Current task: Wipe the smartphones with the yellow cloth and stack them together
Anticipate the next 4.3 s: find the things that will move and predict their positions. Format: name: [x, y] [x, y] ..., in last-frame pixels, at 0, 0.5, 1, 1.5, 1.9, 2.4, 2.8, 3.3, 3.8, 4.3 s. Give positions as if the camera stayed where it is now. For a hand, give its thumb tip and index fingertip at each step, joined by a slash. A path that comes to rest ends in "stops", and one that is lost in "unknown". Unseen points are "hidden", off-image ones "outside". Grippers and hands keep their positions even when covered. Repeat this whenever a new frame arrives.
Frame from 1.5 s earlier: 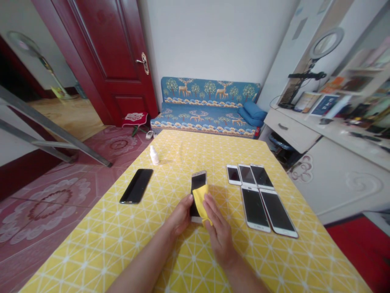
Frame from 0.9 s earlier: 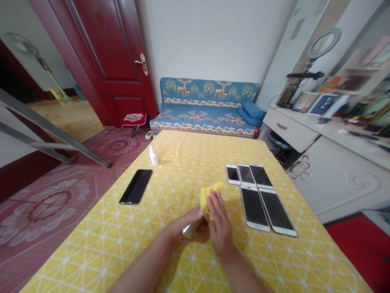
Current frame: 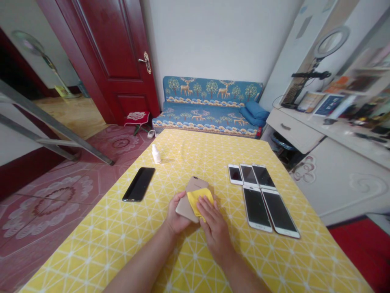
yellow cloth: [199, 199] [188, 205] [196, 242] [196, 242] [196, 242] [196, 242] [196, 242] [191, 236] [189, 235] [193, 237]
gold smartphone: [194, 199] [187, 194] [191, 192] [214, 202] [230, 202] [234, 200] stops
black smartphone: [139, 184] [139, 184] [139, 184] [139, 184] [139, 184] [139, 184] [139, 184] [141, 181] [160, 186] [182, 184]
left hand: [188, 192]/[203, 191] [181, 189]/[197, 186] [192, 190]/[192, 181] [205, 205]/[207, 194] [210, 207]/[213, 197] [209, 205]/[213, 198] [182, 187]/[185, 182] [147, 186]/[134, 180] [168, 188]/[149, 175] [182, 186]/[186, 183]
right hand: [203, 219]/[197, 203] [193, 230]/[182, 217] [211, 224]/[204, 211] [206, 219]/[207, 198] [221, 212]/[225, 198] [228, 211]/[230, 197] [216, 211]/[212, 203] [188, 253]/[192, 223] [191, 241]/[193, 229] [198, 225]/[202, 229]

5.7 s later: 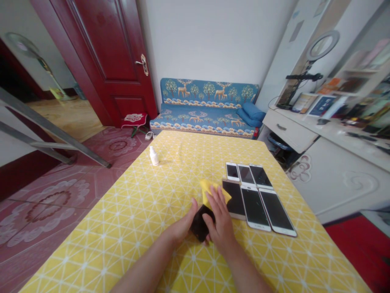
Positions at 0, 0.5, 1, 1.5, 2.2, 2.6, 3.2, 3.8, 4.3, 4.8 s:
yellow cloth: [212, 192] [204, 194] [193, 205] [212, 189] [221, 186] [205, 190] [198, 194] [181, 207] [215, 186] [191, 262]
black smartphone: [204, 217] [202, 211] [192, 193] [203, 217] [205, 210] [197, 198] [187, 192] [187, 193] [202, 215] [178, 190]
left hand: [193, 198]/[216, 224] [192, 198]/[212, 215] [178, 191]/[203, 201] [202, 206]/[211, 205] [202, 203]/[209, 200] [197, 197]/[200, 195] [194, 198]/[193, 191] [181, 191]/[198, 192] [200, 201]/[210, 210] [179, 186]/[184, 183]
right hand: [205, 213]/[207, 193] [199, 216]/[202, 195] [191, 233]/[184, 215] [211, 209]/[211, 191] [226, 202]/[225, 190] [211, 214]/[205, 203] [207, 216]/[206, 203] [193, 227]/[185, 212] [210, 208]/[214, 192] [205, 238]/[192, 223]

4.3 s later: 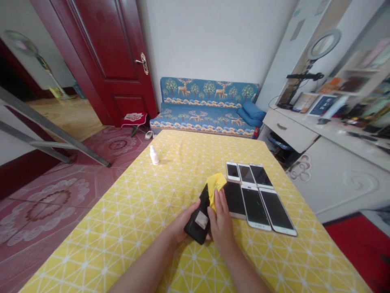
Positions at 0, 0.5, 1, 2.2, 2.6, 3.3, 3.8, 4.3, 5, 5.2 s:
yellow cloth: [215, 186] [192, 262] stops
black smartphone: [202, 214] [179, 190] [219, 196] [231, 194] [218, 198] [210, 201] [210, 200] [210, 198] [202, 195] [202, 195]
large white smartphone with pinkish rim: [277, 211] [277, 211] [277, 211] [277, 211] [277, 211] [275, 210] [276, 211] [282, 211] [213, 198] [212, 198]
left hand: [200, 200]/[210, 209] [180, 186]/[184, 183] [218, 194]/[210, 175] [231, 201]/[223, 183] [217, 201]/[215, 192] [203, 201]/[204, 191] [220, 221]/[207, 191] [215, 216]/[204, 192] [202, 200]/[203, 197] [205, 204]/[203, 197]
right hand: [211, 208]/[215, 191] [206, 237]/[193, 223] [250, 211]/[236, 200] [238, 201]/[237, 194] [228, 205]/[226, 197] [279, 210]/[290, 210] [274, 215]/[283, 216] [288, 213]/[293, 218] [219, 198]/[219, 199] [218, 199]/[219, 200]

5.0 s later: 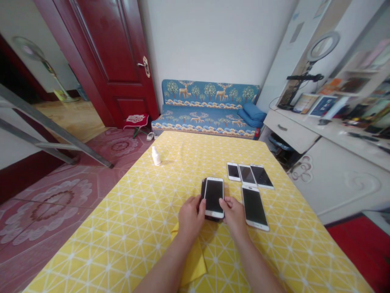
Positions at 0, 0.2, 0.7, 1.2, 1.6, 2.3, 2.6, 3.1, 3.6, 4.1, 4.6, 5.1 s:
large white smartphone: [254, 207] [254, 207] [251, 203] [249, 206] [219, 195] [212, 196] [212, 195] [210, 196] [210, 195] hidden hidden hidden
medium white smartphone: [262, 177] [262, 177] [262, 177] [262, 177] [262, 177] [262, 177] [262, 177] [259, 173] [262, 178] [213, 193] [210, 195] [210, 194]
left hand: [204, 199]/[204, 196] [206, 203]/[204, 197] [205, 204]/[204, 197] [205, 203]/[203, 196] [205, 200]/[204, 197] [207, 199]/[200, 186] [208, 206]/[204, 187] [207, 206]/[202, 187] stops
right hand: [220, 198]/[220, 199] [219, 199]/[220, 200] [243, 208]/[255, 204] [248, 203]/[253, 207] [224, 192]/[223, 195] [220, 192]/[224, 184] [212, 195]/[219, 184] [253, 175]/[258, 172] [264, 180]/[270, 185] [220, 193]/[220, 191] [242, 177]/[249, 175] [245, 177]/[250, 180]

